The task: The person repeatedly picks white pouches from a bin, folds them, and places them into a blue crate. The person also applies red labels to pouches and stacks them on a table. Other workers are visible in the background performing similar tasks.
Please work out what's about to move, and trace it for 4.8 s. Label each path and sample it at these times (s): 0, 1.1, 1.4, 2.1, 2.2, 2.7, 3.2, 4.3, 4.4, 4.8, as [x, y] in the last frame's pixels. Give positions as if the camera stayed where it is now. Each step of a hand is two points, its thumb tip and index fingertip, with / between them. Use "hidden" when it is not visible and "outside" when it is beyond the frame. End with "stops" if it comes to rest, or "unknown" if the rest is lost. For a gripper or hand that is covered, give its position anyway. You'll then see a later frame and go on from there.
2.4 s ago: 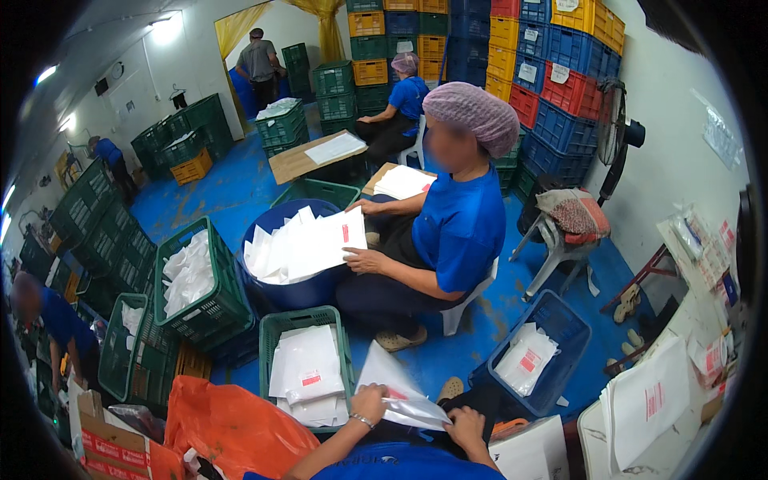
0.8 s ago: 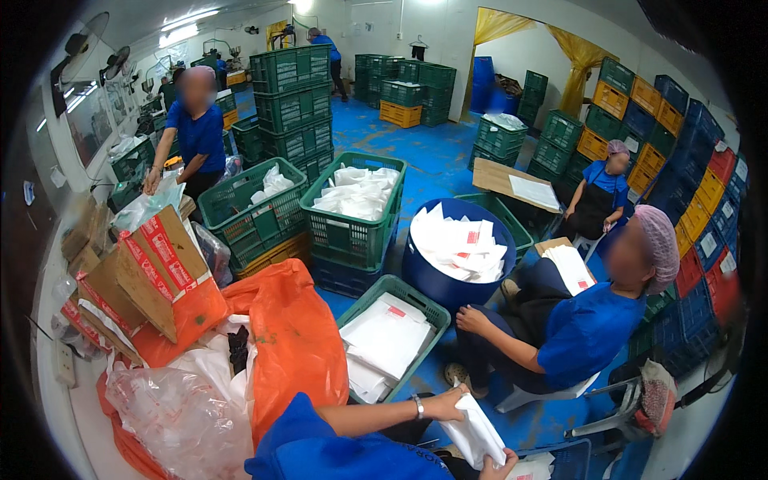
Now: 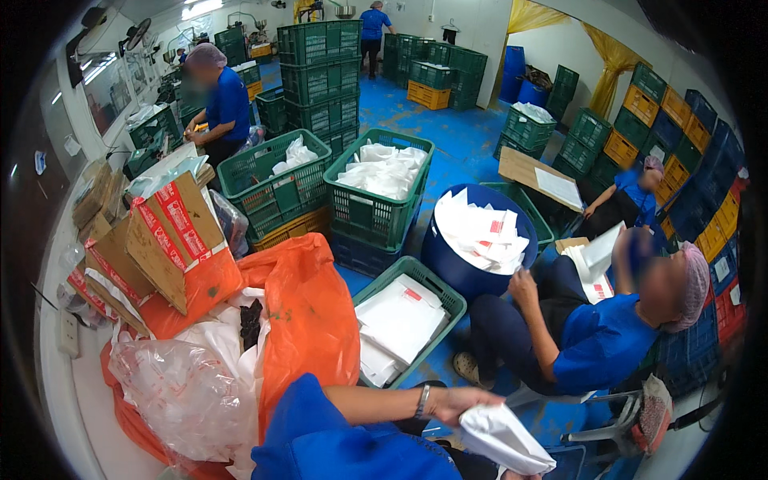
white pouch with red label: [504, 440] [485, 400] [454, 381] [402, 310] [410, 311] [410, 311] [410, 311] [410, 311] [410, 311] hidden
left hand: [501, 397]/[507, 414] [458, 383]/[462, 362] [429, 349]/[434, 338] [403, 355]/[400, 339] [420, 378]/[420, 366] [416, 436]/[438, 420] [412, 438]/[434, 418] [401, 438]/[423, 416] [401, 439]/[421, 421] [458, 424]/[462, 417]
right hand: [518, 462]/[532, 453] [491, 459]/[513, 458] [462, 435]/[483, 424] [428, 421]/[433, 416] [431, 417]/[434, 414] [475, 473]/[489, 477] [477, 471]/[473, 473] unknown

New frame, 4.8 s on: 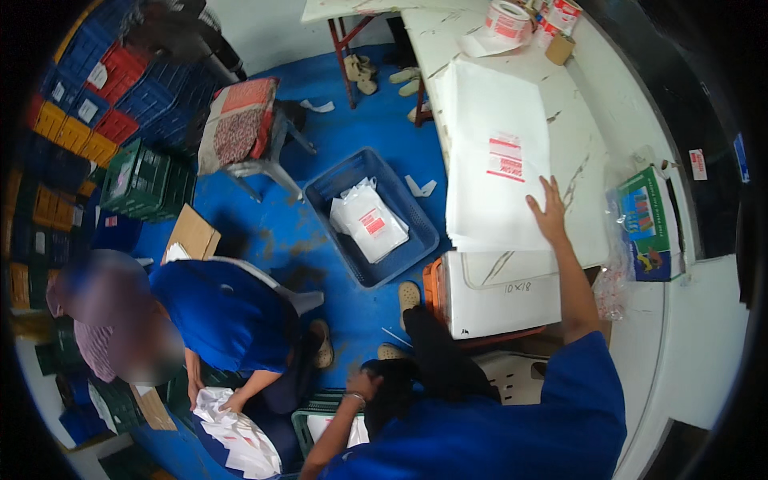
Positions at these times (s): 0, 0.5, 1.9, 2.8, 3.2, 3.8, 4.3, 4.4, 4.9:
roll of red labels with loose strip: [502, 29] [502, 29] [501, 29] [544, 51] [545, 58] [555, 62] [519, 79] [530, 76] [528, 82]
left hand: [381, 377]/[372, 371] [417, 196]/[410, 181] [476, 64]/[472, 53] [511, 61]/[507, 70] [520, 90]/[521, 87] [529, 99]/[536, 95] [474, 124]/[471, 120] [474, 123]/[472, 115] [494, 119]/[490, 101]
right hand: [529, 197]/[543, 177] [523, 210]/[540, 189] [521, 208]/[533, 190] [537, 199]/[542, 186] [525, 109]/[538, 93] [534, 108]/[548, 97] [535, 127]/[538, 119] [532, 113]/[535, 105] [537, 45]/[542, 33]

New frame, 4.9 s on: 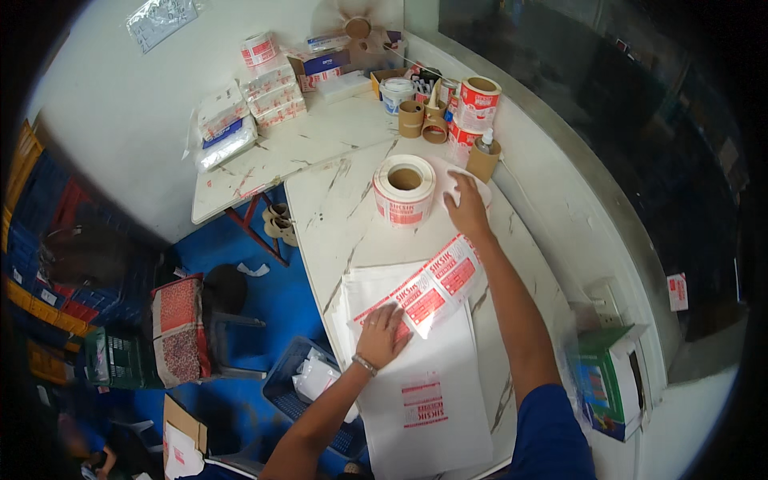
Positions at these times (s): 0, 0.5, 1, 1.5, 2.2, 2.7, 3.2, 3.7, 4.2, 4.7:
roll of red labels with loose strip: [442, 274] [432, 289] [429, 294] [439, 275] [439, 263] [443, 267] [442, 275] [439, 276] [439, 276] [430, 276]
gray marker with black cap: hidden hidden hidden [479, 188] [418, 317] [428, 302] [418, 338] [437, 337] [434, 332] [427, 347]
left hand: [408, 334]/[400, 311] [411, 344]/[402, 318] [414, 348]/[405, 321] [394, 331]/[391, 314] [417, 344]/[419, 348] [384, 332]/[381, 321] [384, 336]/[381, 320] [386, 334]/[382, 319] [386, 333]/[381, 318] [361, 346]/[399, 317]
right hand: [447, 196]/[451, 172] [419, 126]/[424, 106] [424, 117]/[419, 108] [481, 159]/[462, 159] [415, 292]/[417, 305] [410, 300]/[412, 297] [392, 337]/[403, 339] [413, 333]/[424, 336] [414, 331]/[424, 333] [409, 330]/[410, 343]

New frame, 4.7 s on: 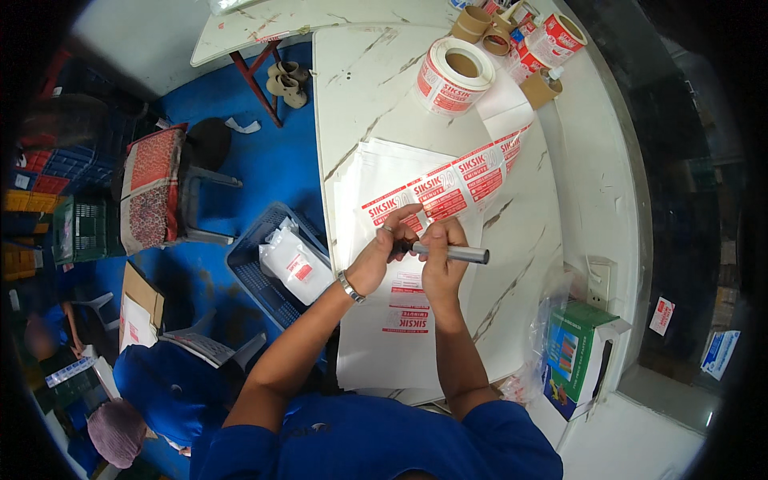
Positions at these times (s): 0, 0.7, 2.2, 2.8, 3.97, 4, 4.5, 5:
roll of red labels with loose strip: [474, 175] [475, 175] [488, 107] [454, 91] [454, 91] [454, 91] hidden hidden
gray marker with black cap: [446, 252] [531, 264] hidden hidden hidden hidden hidden hidden
single red and white label: [389, 218] [404, 224] [535, 217] [519, 237] [379, 474] [380, 479] outside outside
left hand: [380, 230]/[419, 208] [423, 210]/[414, 189] [533, 204]/[535, 191] [529, 215]/[529, 209] [378, 314]/[416, 298] [378, 310]/[419, 296] [395, 387]/[421, 372] outside
right hand: [433, 226]/[426, 242] [525, 247]/[516, 253] [544, 228]/[549, 224] [511, 277]/[517, 278] [384, 478]/[392, 472] outside/[392, 478] outside outside

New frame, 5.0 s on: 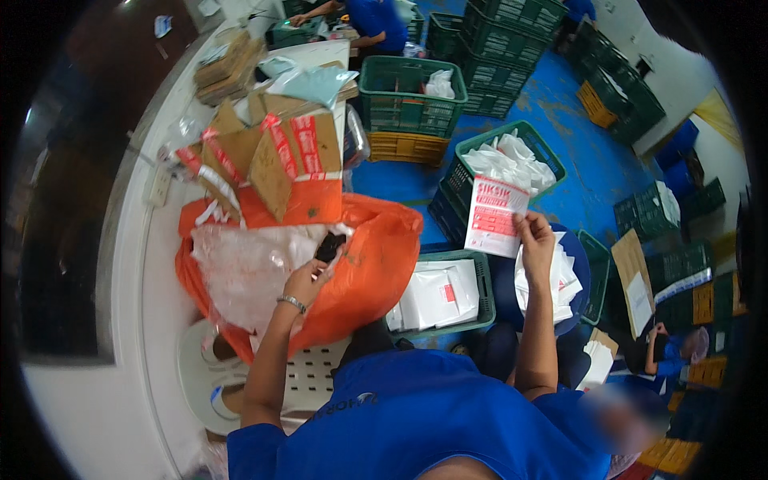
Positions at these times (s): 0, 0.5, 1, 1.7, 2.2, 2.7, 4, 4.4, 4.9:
single red and white label: [496, 217] [510, 175] [480, 124] [417, 89] [395, 84] [392, 89] [312, 89] stops
left hand: [329, 276]/[322, 272] [365, 264]/[365, 262] [385, 66]/[375, 63] [336, 77]/[314, 80] [331, 73]/[307, 75] [288, 73]/[275, 76] [278, 93]/[279, 100] [303, 88]/[299, 90] [310, 95]/[298, 92]
right hand: [516, 219]/[514, 217] [525, 173]/[523, 174] [488, 118]/[486, 119] [422, 77]/[422, 81] [399, 71]/[399, 76] [396, 76]/[396, 80] [316, 77]/[318, 81] [316, 79]/[318, 82] [313, 69]/[310, 71]

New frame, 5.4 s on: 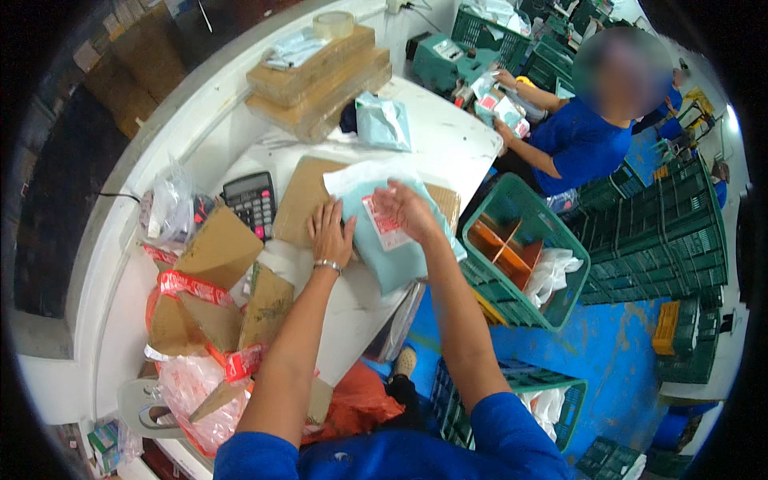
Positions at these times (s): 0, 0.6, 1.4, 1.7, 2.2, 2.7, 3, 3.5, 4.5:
single red and white label: [388, 221] [390, 221] [378, 223] [394, 279] [420, 357] [438, 408] [461, 399] [493, 390] [569, 278]
large light blue filled pouch: [391, 223] [391, 223] [383, 225] [408, 268] [471, 393] [453, 412] [477, 403] [503, 398] [583, 289]
left hand: [359, 222]/[340, 200] [328, 210]/[326, 199] [311, 204]/[312, 192] [310, 192]/[310, 183] [314, 190]/[312, 182] [312, 195]/[311, 185] [307, 194]/[300, 185] [301, 196]/[293, 187] [302, 202]/[291, 192]
right hand: [404, 183]/[399, 179] [364, 139]/[371, 119] [389, 196]/[400, 196] [401, 255]/[404, 249] [457, 393]/[453, 389] [455, 411]/[448, 405] [479, 403]/[473, 396] [505, 400]/[502, 393] [573, 302]/[572, 295]

